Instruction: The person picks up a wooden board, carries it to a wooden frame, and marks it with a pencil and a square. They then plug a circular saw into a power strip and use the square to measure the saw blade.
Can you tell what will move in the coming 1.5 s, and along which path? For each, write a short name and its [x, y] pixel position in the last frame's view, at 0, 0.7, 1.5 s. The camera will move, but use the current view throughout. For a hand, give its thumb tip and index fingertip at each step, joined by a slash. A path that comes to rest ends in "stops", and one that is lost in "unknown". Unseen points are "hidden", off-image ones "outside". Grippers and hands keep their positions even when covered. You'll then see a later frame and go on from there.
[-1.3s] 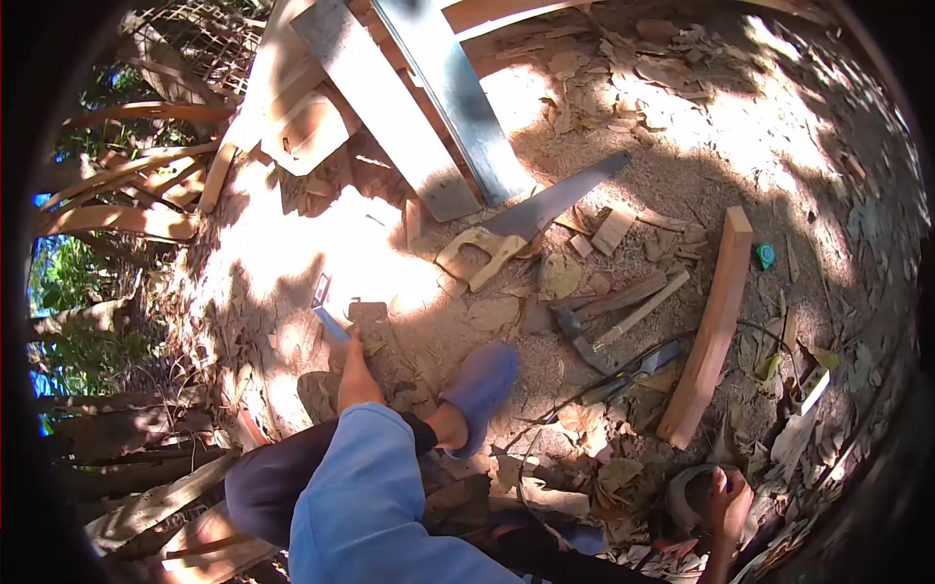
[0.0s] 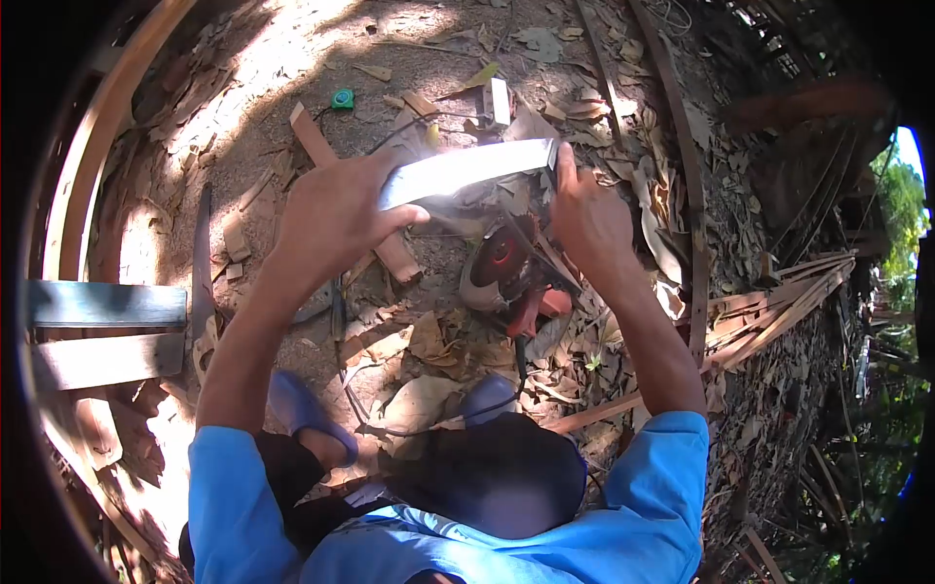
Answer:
metal try square: [470, 166] [605, 188] [567, 190]
left hand: [415, 209]/[391, 163] [537, 321]/[534, 303] [563, 300]/[574, 269]
right hand: [565, 191]/[571, 162] [573, 253]/[567, 244] [553, 244]/[546, 232]

